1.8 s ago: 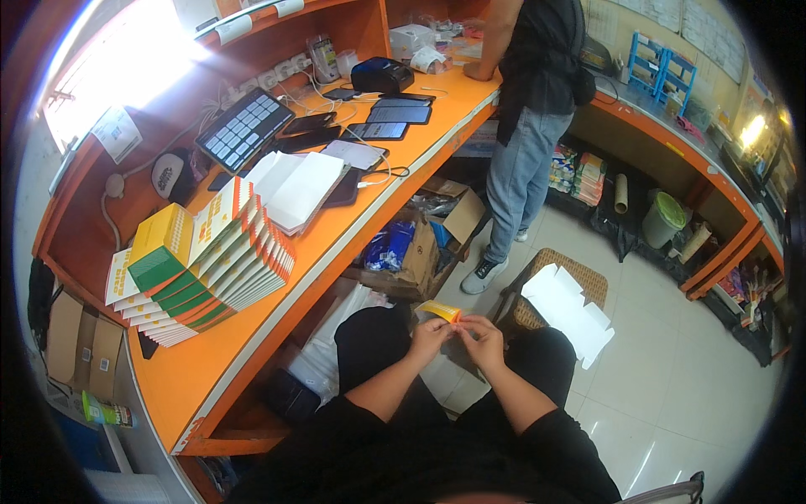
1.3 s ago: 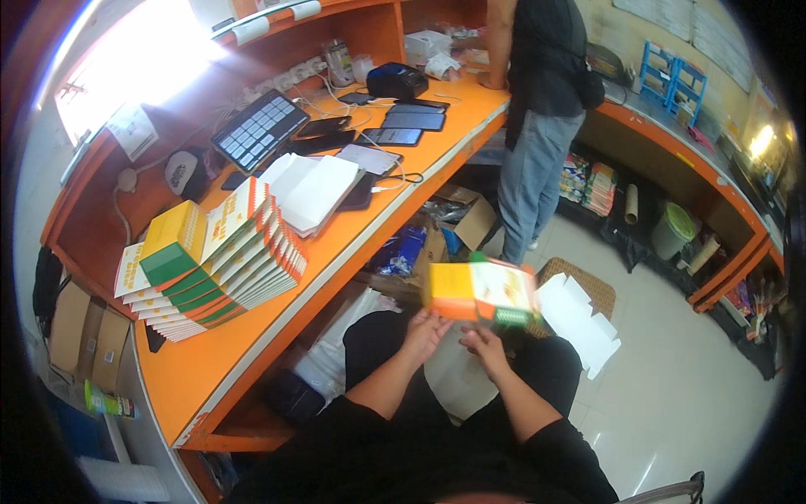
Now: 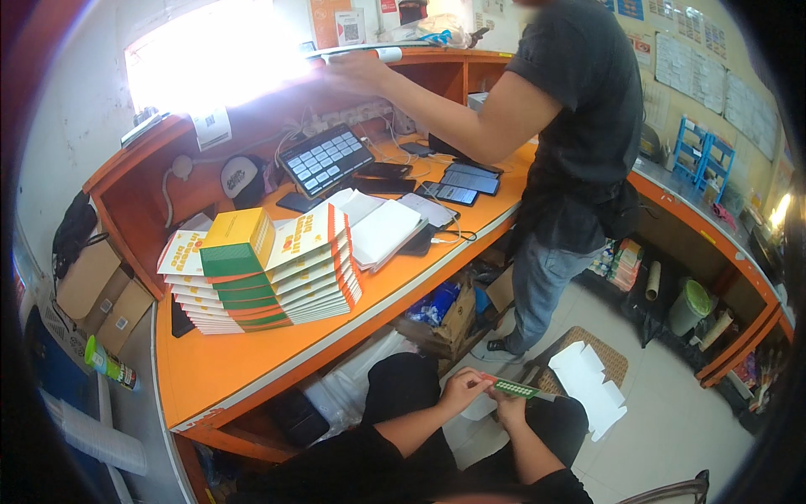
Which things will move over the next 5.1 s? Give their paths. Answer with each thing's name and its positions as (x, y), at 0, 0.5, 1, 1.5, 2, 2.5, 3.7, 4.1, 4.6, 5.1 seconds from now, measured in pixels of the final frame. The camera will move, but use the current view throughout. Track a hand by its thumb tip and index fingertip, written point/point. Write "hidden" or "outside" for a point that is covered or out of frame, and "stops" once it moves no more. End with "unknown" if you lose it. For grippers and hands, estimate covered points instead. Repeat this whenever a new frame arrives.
yellow, orange and green printed paper food box: (501, 391) (504, 395) (501, 392) (496, 382) (492, 378) (472, 378) (479, 397) (483, 399) (478, 404) (475, 407)
left hand: (489, 382)/(483, 385) (489, 387)/(488, 387) (486, 385)/(488, 380) (476, 374)/(484, 367) (477, 378)/(473, 379) (473, 370)/(475, 368) (489, 390)/(490, 393) (489, 415)/(486, 411) (469, 371)/(478, 371) (484, 384)/(489, 381)
right hand: (493, 387)/(492, 384) (492, 389)/(494, 387) (493, 387)/(493, 383) (502, 382)/(514, 373) (514, 386)/(521, 368) (478, 396)/(486, 390) (497, 393)/(502, 378) (500, 387)/(501, 379) (489, 390)/(491, 385) (491, 389)/(493, 384)

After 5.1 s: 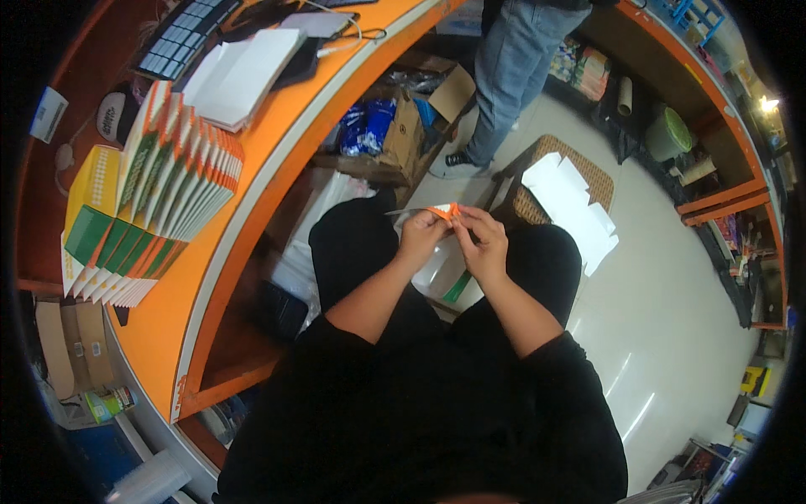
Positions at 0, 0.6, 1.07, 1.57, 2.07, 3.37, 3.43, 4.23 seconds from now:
yellow, orange and green printed paper food box: (443, 252) (446, 247) (456, 242) (449, 265) (455, 254) (457, 205) (448, 206) (447, 210)
left hand: (447, 220)/(452, 214) (460, 227)/(461, 217) (437, 218)/(431, 216) (435, 217)/(427, 221) (440, 220)/(438, 213) (439, 219)/(427, 187) (451, 221)/(430, 183) (462, 240)/(450, 219)
right hand: (457, 227)/(458, 220) (463, 219)/(464, 211) (473, 203)/(470, 208) (442, 225)/(440, 220) (447, 219)/(441, 218) (508, 193)/(514, 187) (491, 201)/(505, 185) (459, 229)/(491, 196)

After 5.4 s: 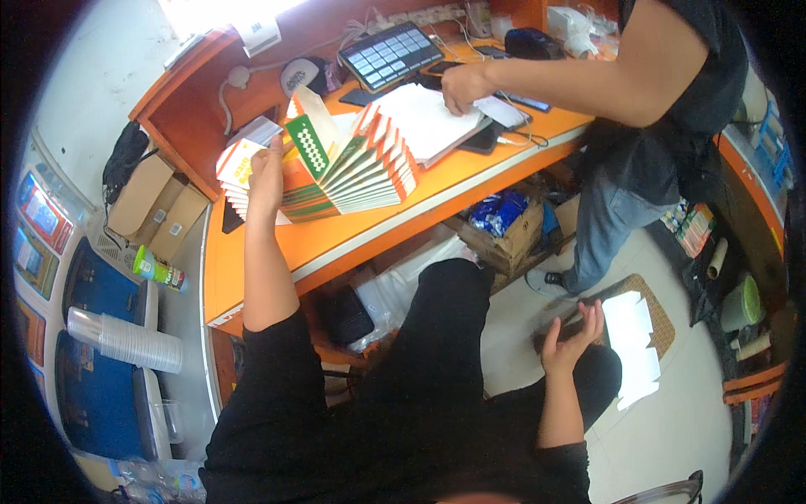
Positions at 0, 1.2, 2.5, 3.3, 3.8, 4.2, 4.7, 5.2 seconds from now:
yellow, orange and green printed paper food box: (292, 149) (297, 129) stops
yellow, orange and green printed paper food box: (633, 346) (635, 341) (632, 324) (547, 311) (542, 329) (532, 322) (536, 316) (518, 320)
left hand: (298, 140)/(289, 145) (505, 322)/(516, 307) (506, 337)/(518, 320) (529, 308)/(526, 305) (530, 320)/(528, 317) (526, 312)/(531, 290) (521, 302)/(517, 291) (522, 308)/(519, 309)
right hand: (563, 320)/(594, 307) (612, 329)/(612, 328) (621, 312)/(619, 301) (551, 312)/(548, 314) (533, 322)/(536, 319) (540, 314)/(537, 309) (553, 318)/(556, 305) (532, 317)/(535, 313)

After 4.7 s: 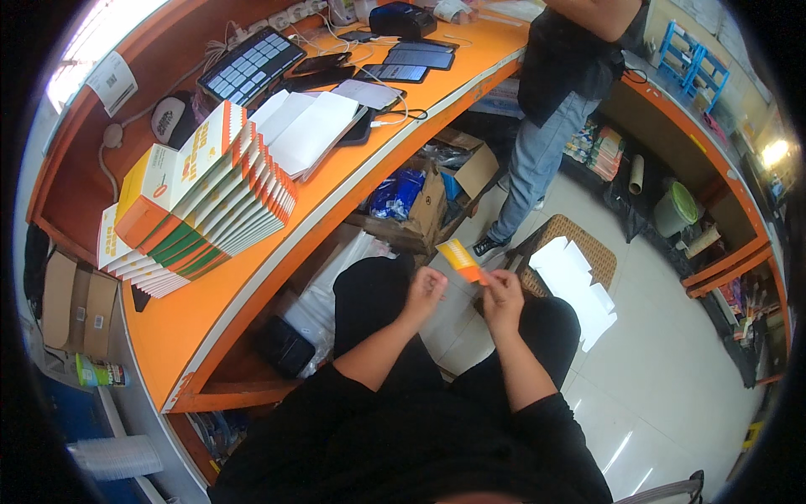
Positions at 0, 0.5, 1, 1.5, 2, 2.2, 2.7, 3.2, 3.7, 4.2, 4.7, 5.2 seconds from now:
yellow, orange and green printed paper food box: (466, 292) (448, 301) (447, 311) (445, 316) (474, 248) (503, 250) (484, 287) (488, 311) (489, 308) (482, 302) (479, 299) (472, 290)
left hand: (446, 281)/(438, 271) (449, 287)/(447, 288) (454, 295)/(456, 291) (453, 299)/(456, 292) (433, 273)/(442, 267) (442, 277)/(451, 273) (458, 293)/(456, 285) (455, 291)/(455, 288) (456, 289)/(455, 286) (458, 293)/(458, 289) (457, 297)/(458, 293) (445, 289)/(453, 278)
right hand: (484, 286)/(483, 273) (463, 292)/(464, 287) (462, 297)/(462, 292) (457, 303)/(456, 296) (472, 289)/(472, 276) (494, 281)/(494, 270) (478, 287)/(476, 285) (465, 302)/(469, 294) (472, 301)/(477, 294) (469, 294)/(469, 289) (466, 297)/(464, 297) (474, 290)/(484, 285)

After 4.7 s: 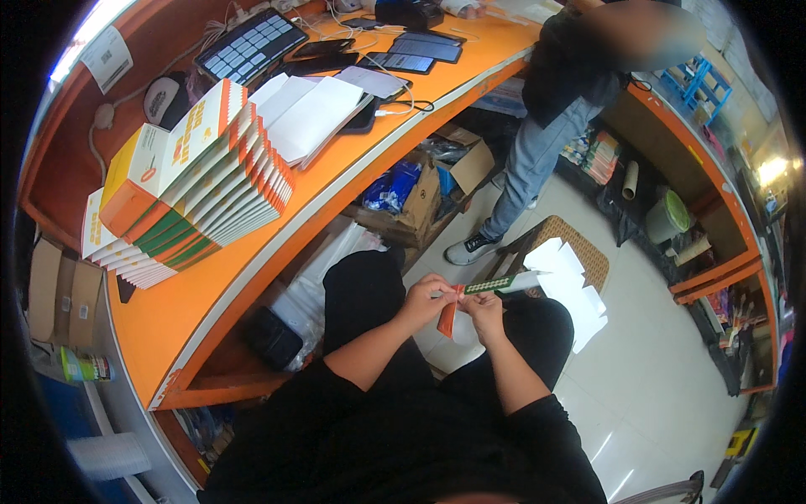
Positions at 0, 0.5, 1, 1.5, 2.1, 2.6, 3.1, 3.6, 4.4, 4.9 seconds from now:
yellow, orange and green printed paper food box: (474, 297) (467, 288) (454, 286) (451, 280) (442, 280) (452, 313) (447, 326) (449, 321) (452, 319) (454, 312)
left hand: (452, 294)/(452, 291) (440, 286)/(448, 275) (453, 288)/(450, 280) (445, 272)/(448, 268) (461, 286)/(462, 275) (469, 328)/(469, 320) (442, 278)/(445, 280) (451, 284)/(454, 285) (455, 291)/(461, 291) (439, 277)/(432, 275)
right hand: (460, 295)/(458, 295) (468, 288)/(477, 282) (471, 295)/(480, 276) (460, 299)/(466, 292) (466, 294)/(472, 288) (457, 298)/(464, 278) (460, 299)/(463, 292) (466, 290)/(470, 291) (457, 294)/(461, 280) (484, 280)/(493, 277)

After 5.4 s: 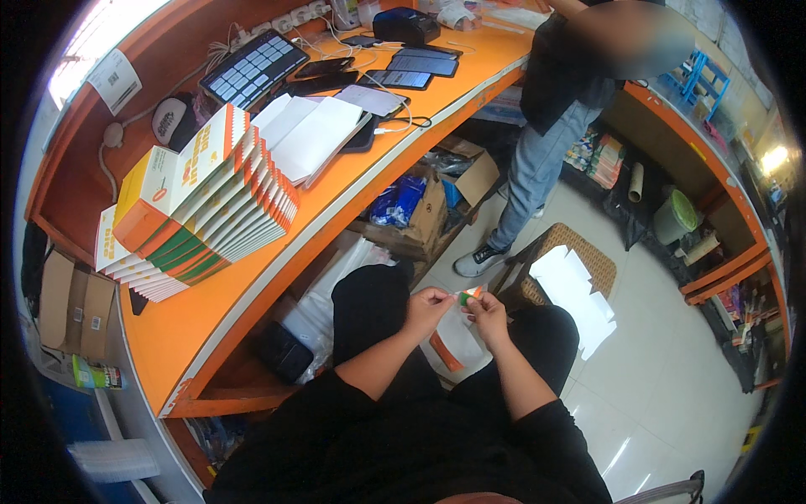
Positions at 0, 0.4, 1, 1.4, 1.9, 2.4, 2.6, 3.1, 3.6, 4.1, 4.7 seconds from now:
yellow, orange and green printed paper food box: (458, 338) (458, 340) (457, 340) (443, 343) (441, 343) (469, 292) (463, 311) (444, 272) (96, 179) (160, 204) (170, 209)
left hand: (456, 302)/(451, 305) (456, 302)/(451, 304) (458, 304)/(454, 287) (451, 293)/(451, 292) (447, 284)/(452, 289) (461, 315)/(450, 270) (459, 315)/(467, 306) (445, 314)/(439, 274) (131, 172)/(94, 171) (177, 197)/(159, 201) (171, 213)/(157, 173)
right hand: (468, 300)/(466, 302) (461, 304)/(458, 308) (464, 301)/(456, 302) (480, 292)/(473, 310) (482, 292)/(476, 313) (493, 288)/(514, 282) (472, 295)/(478, 295) (481, 292)/(467, 281) (490, 290)/(474, 277) (496, 289)/(480, 278) (502, 288)/(486, 277)

